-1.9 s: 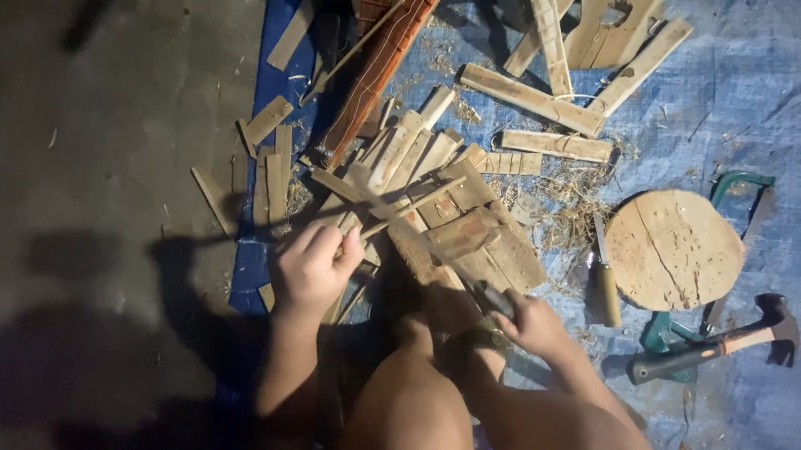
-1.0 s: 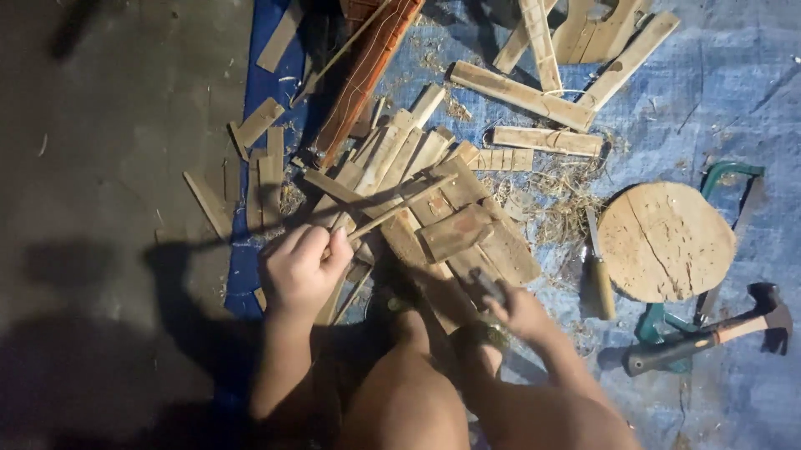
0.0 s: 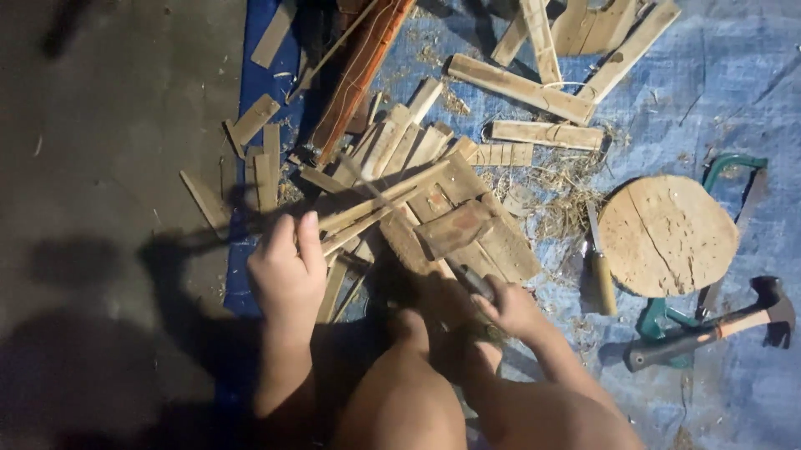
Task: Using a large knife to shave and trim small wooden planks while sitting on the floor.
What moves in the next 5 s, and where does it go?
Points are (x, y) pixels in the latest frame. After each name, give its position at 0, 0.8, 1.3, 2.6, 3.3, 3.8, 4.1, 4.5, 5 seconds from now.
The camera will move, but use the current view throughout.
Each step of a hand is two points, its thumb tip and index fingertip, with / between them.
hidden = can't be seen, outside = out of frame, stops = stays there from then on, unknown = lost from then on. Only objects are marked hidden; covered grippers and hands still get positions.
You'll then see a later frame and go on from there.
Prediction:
large knife with dark handle: (419, 231) (411, 233) (427, 235) (454, 224) (423, 232) (431, 224) (467, 229) (468, 227) (485, 232)
left hand: (310, 213)/(307, 239) (288, 205)/(292, 232) (292, 200)/(296, 227) (296, 205)/(304, 237) (309, 200)/(307, 229) (313, 195)/(306, 224) (316, 198)/(308, 224) (311, 203)/(308, 235) (314, 204)/(305, 229)
right hand: (478, 297)/(485, 287) (475, 305)/(487, 296) (473, 304)/(486, 294) (484, 285)/(492, 293) (478, 301)/(491, 295) (479, 294)/(495, 293) (486, 287)/(500, 294) (492, 288)/(504, 299) (503, 291)/(504, 310)

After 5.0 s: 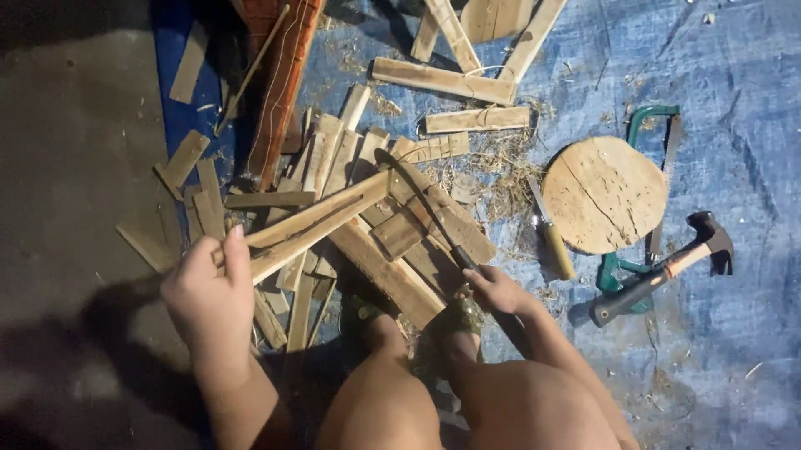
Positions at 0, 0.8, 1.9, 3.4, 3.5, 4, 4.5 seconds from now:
large knife with dark handle: (436, 219) (429, 211) (399, 239) (397, 251) (403, 245) (417, 243) (427, 233)
wooden plank with long dark split: (310, 225) (311, 232) (321, 229) (343, 232) stops
left hand: (236, 232)/(232, 259) (224, 235)/(233, 267) (261, 242)/(256, 270) (297, 255)/(277, 285) (304, 261)/(277, 290) stops
right hand: (464, 273)/(469, 290) (460, 267)/(478, 275) (452, 298)/(461, 289) (452, 305)/(459, 291) (457, 298)/(462, 286) (464, 297)/(469, 288) (470, 289)/(482, 285)

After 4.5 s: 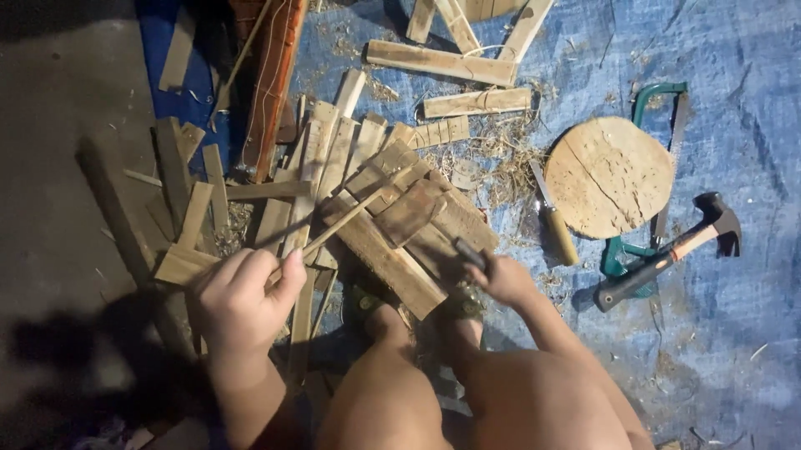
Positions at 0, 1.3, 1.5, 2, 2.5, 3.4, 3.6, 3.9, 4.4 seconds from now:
large knife with dark handle: (428, 215) (414, 221) (401, 239) (396, 240) (398, 236) (433, 214) (429, 216) (408, 242) (395, 242)
wooden plank with long dark split: (340, 221) (331, 229) (337, 234) (332, 234) (333, 237) (324, 241) (323, 241) (333, 239) (335, 238)
left hand: (296, 247)/(273, 280) (317, 285)/(277, 280) (318, 283)/(280, 281) (312, 281)/(280, 298) (316, 288)/(283, 300) (297, 282)/(271, 289) (295, 281)/(270, 288) (304, 288)/(279, 289) (318, 293)/(284, 301)
right hand: (473, 271)/(484, 267) (459, 279)/(469, 279) (467, 284)/(473, 283) (468, 295)/(476, 282) (466, 287)/(474, 275) (472, 263)/(487, 267) (467, 273)/(480, 277) (466, 289)/(474, 290) (468, 294)/(474, 291)

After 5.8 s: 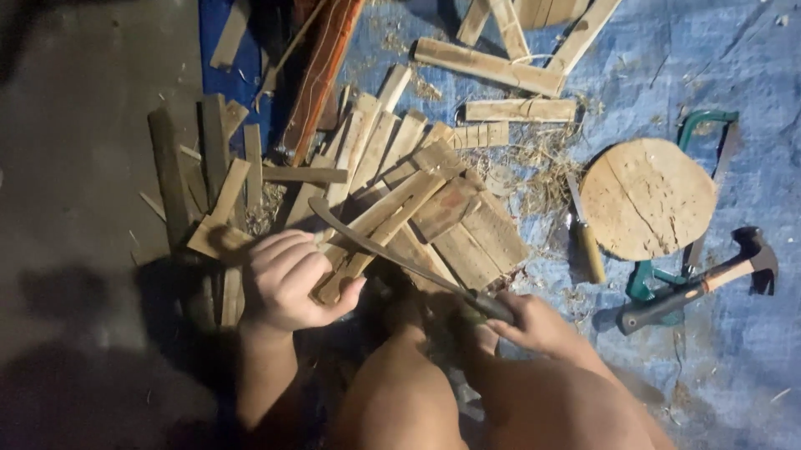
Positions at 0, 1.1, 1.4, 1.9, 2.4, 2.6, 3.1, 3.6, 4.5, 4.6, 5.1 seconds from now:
large knife with dark handle: (413, 266) (462, 232) (426, 247) (429, 247) (413, 253) (438, 250) (416, 251) (417, 245) (421, 244) (438, 239) (453, 236)
wooden plank with long dark split: (378, 229) (371, 239) (375, 235) (341, 228) (366, 242) (377, 234) (381, 241) (384, 242) (383, 241) (384, 246) (386, 248)
left hand: (357, 276)/(326, 273) (358, 283)/(327, 284) (364, 289)/(329, 264) (233, 236)/(213, 227) (269, 286)/(286, 274) (272, 289)/(303, 278) (263, 257)/(302, 292) (297, 261)/(314, 297) (301, 261)/(309, 295) (307, 265)/(311, 301) (314, 270)/(317, 307)
right hand: (492, 324)/(494, 309) (498, 292)/(509, 295) (487, 310)/(495, 301) (484, 311)/(494, 307) (475, 314)/(484, 305) (481, 303)/(485, 299) (478, 308)/(486, 300) (483, 301)/(487, 294) (483, 303)/(489, 296) (485, 295)/(490, 288) (487, 283)/(489, 281)

